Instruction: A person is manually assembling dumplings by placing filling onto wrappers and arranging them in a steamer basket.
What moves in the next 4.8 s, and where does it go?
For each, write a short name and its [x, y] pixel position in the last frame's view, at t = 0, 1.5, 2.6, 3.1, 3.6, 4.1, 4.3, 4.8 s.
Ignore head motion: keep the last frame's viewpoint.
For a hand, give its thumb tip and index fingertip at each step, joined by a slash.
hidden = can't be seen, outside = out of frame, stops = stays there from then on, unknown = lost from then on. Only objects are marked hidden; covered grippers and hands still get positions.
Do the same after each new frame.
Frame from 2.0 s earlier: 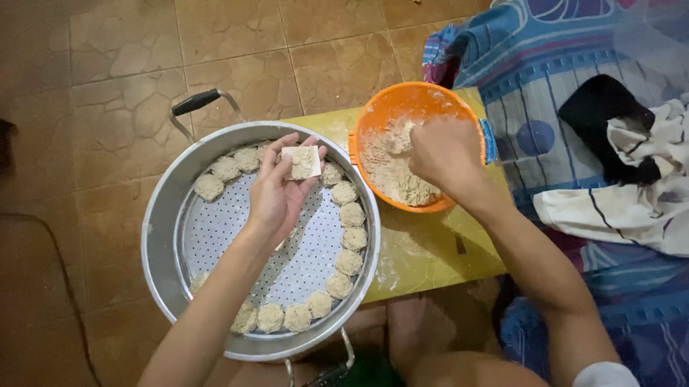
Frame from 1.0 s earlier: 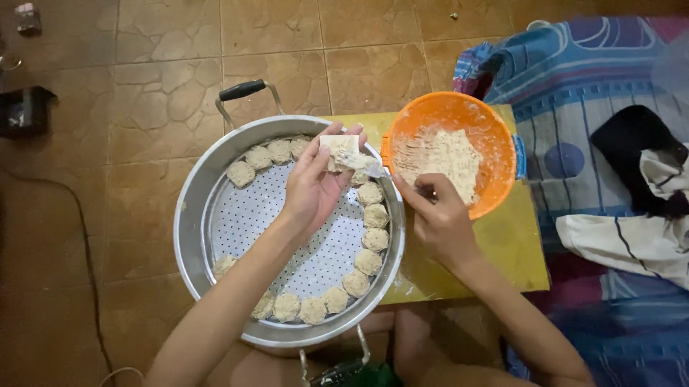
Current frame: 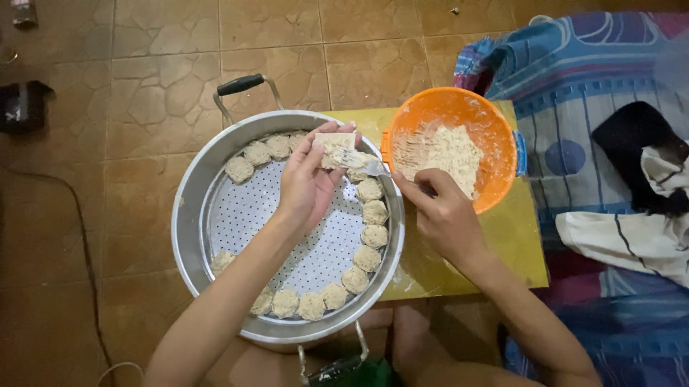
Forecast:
metal fork: [388, 173] [443, 145] [397, 171] [424, 164] [412, 173] [411, 172] [398, 176] [416, 174]
square white dumpling wrapper with filling: [335, 149] [348, 165] [349, 174] [338, 162] [350, 173] [351, 174] [350, 173] [344, 165]
left hand: [322, 144]/[334, 124] [334, 155]/[352, 136] [352, 162]/[369, 157] [342, 156]/[351, 130] [339, 165]/[353, 138] [342, 166]/[350, 131] [342, 165]/[351, 130] [333, 148]/[347, 130]
right hand: [424, 191]/[395, 176] [458, 149]/[451, 150] [434, 176]/[403, 169] [465, 173]/[438, 165] [451, 179]/[423, 171] [452, 181]/[425, 175] [436, 184]/[410, 177] [452, 184]/[429, 175]

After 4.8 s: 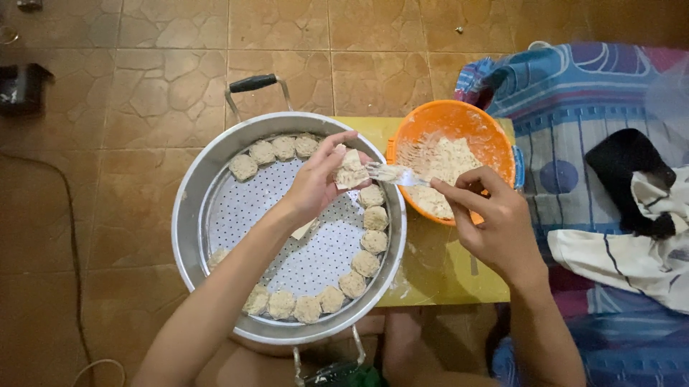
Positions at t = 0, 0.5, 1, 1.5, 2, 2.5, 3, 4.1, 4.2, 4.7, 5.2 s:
metal fork: [422, 182] [465, 159] [455, 157] [447, 155] [462, 170] [439, 170] [444, 168] [399, 182] [402, 181] [433, 164] [396, 176]
square white dumpling wrapper with filling: [350, 169] [343, 163] [349, 163] [350, 164] [352, 164] [352, 166] [350, 159] [346, 156] [346, 156] [342, 148] [347, 154]
left hand: [341, 151]/[355, 134] [342, 165]/[342, 131] [343, 163]/[349, 129] [342, 154]/[352, 128] [347, 161]/[353, 127] [351, 167]/[353, 128] [348, 155]/[349, 125] [346, 157]/[343, 124] [348, 157]/[344, 125] [332, 149]/[328, 124] [345, 151]/[352, 127]
right hand: [456, 193]/[435, 183] [496, 174]/[472, 163] [453, 162]/[460, 159] [456, 159]/[456, 163] [476, 175]/[478, 174] [451, 172]/[456, 177] [459, 174]/[449, 169] [434, 203]/[409, 185] [438, 201]/[414, 184] [462, 185]/[445, 167] [428, 194]/[408, 178]

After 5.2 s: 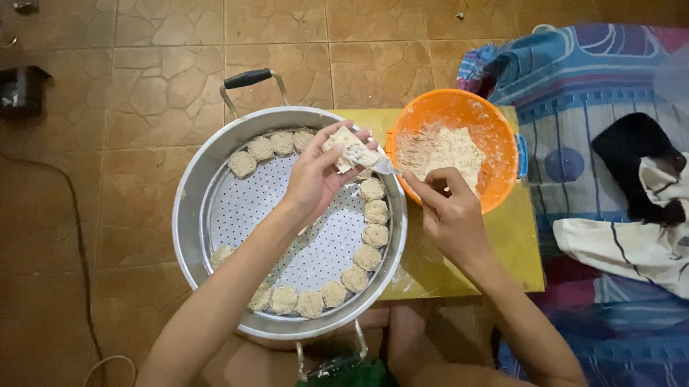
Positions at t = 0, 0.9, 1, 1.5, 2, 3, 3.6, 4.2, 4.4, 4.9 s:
metal fork: [395, 171] [396, 173] [395, 173] [400, 178] [412, 176] [409, 175] [400, 176] [406, 173] [419, 167] [407, 166]
square white dumpling wrapper with filling: [344, 149] [349, 166] [349, 166] [342, 181] [344, 184] [342, 180] [342, 173] [341, 164] [337, 162] [337, 156]
left hand: [343, 146]/[349, 122] [341, 159]/[356, 130] [340, 158]/[357, 130] [332, 134]/[363, 172] [332, 135]/[359, 179] [337, 139]/[358, 170] [338, 141]/[356, 155] [346, 160]/[355, 139] [343, 156]/[351, 132] [334, 150]/[336, 118]
right hand: [428, 189]/[407, 173] [434, 186]/[407, 176] [433, 186]/[406, 175] [440, 183]/[410, 178] [454, 179]/[424, 175] [454, 183]/[422, 176] [437, 185]/[413, 177] [442, 182]/[419, 172] [451, 179]/[432, 168] [441, 181]/[420, 167]

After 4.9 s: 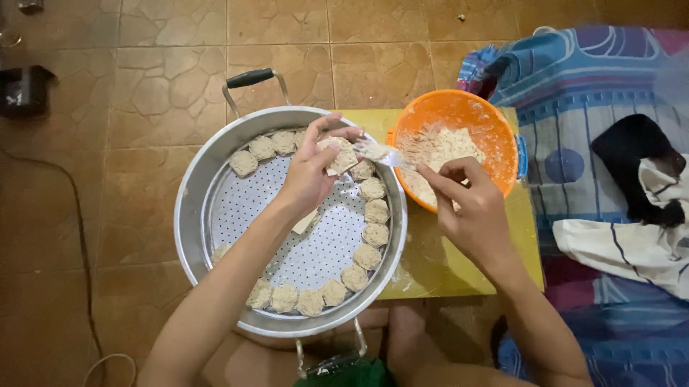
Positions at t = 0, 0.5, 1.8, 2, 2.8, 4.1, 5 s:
metal fork: [408, 166] [391, 166] [405, 159] [432, 146] hidden [436, 171] [415, 156]
left hand: [335, 150]/[337, 118] [337, 149]/[337, 113] [342, 160]/[348, 127] [338, 153]/[341, 123] [340, 146]/[339, 122] [348, 153]/[347, 126] [326, 131]/[345, 123]
right hand: [441, 181]/[421, 167] [429, 184]/[402, 168] [445, 176]/[417, 161] [466, 168]/[440, 150] [452, 158]/[456, 160] [444, 174]/[440, 177] [437, 174]/[423, 162]

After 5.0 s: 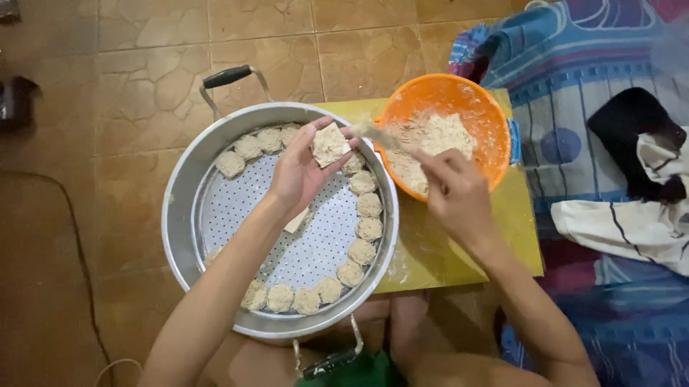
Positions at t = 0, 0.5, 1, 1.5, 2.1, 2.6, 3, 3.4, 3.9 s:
metal fork: [404, 148] [377, 165] [401, 161] [388, 156] [389, 157] [387, 156] [384, 154] [387, 151] [388, 145]
left hand: [309, 128]/[330, 118] [330, 141]/[331, 120] [320, 137]/[320, 116] [323, 138]/[325, 118] [326, 139]/[329, 117] [324, 142]/[326, 118] [321, 141]/[331, 118] [317, 133]/[332, 122] [321, 138]/[323, 123]
right hand: [427, 166]/[412, 154] [409, 181]/[384, 169] [433, 178]/[413, 162] [424, 176]/[401, 162] [431, 177]/[400, 158] [428, 175]/[399, 159] [424, 179]/[395, 159] [428, 165]/[399, 154] [425, 164]/[398, 147]

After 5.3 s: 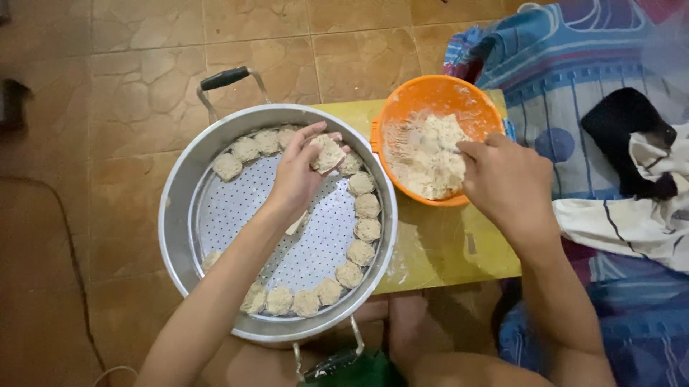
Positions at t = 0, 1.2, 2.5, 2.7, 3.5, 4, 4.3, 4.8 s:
metal fork: [454, 149] [440, 143] [376, 157] [370, 161] [401, 148] [384, 149] [379, 155] [375, 160]
square white dumpling wrapper with filling: [326, 154] [329, 152] [331, 149] [330, 148] [320, 142] [316, 138] stops
left hand: [318, 149]/[324, 125] [322, 149]/[327, 128] [321, 144]/[335, 120] [323, 140]/[335, 122] [318, 144]/[320, 120] [318, 140]/[319, 113] stops
right hand: [469, 155]/[460, 153] [457, 145]/[452, 142] [414, 178]/[386, 159] [401, 181]/[377, 164] [429, 165]/[412, 150] [414, 173]/[395, 156] [409, 179]/[391, 162] [410, 179]/[384, 159]

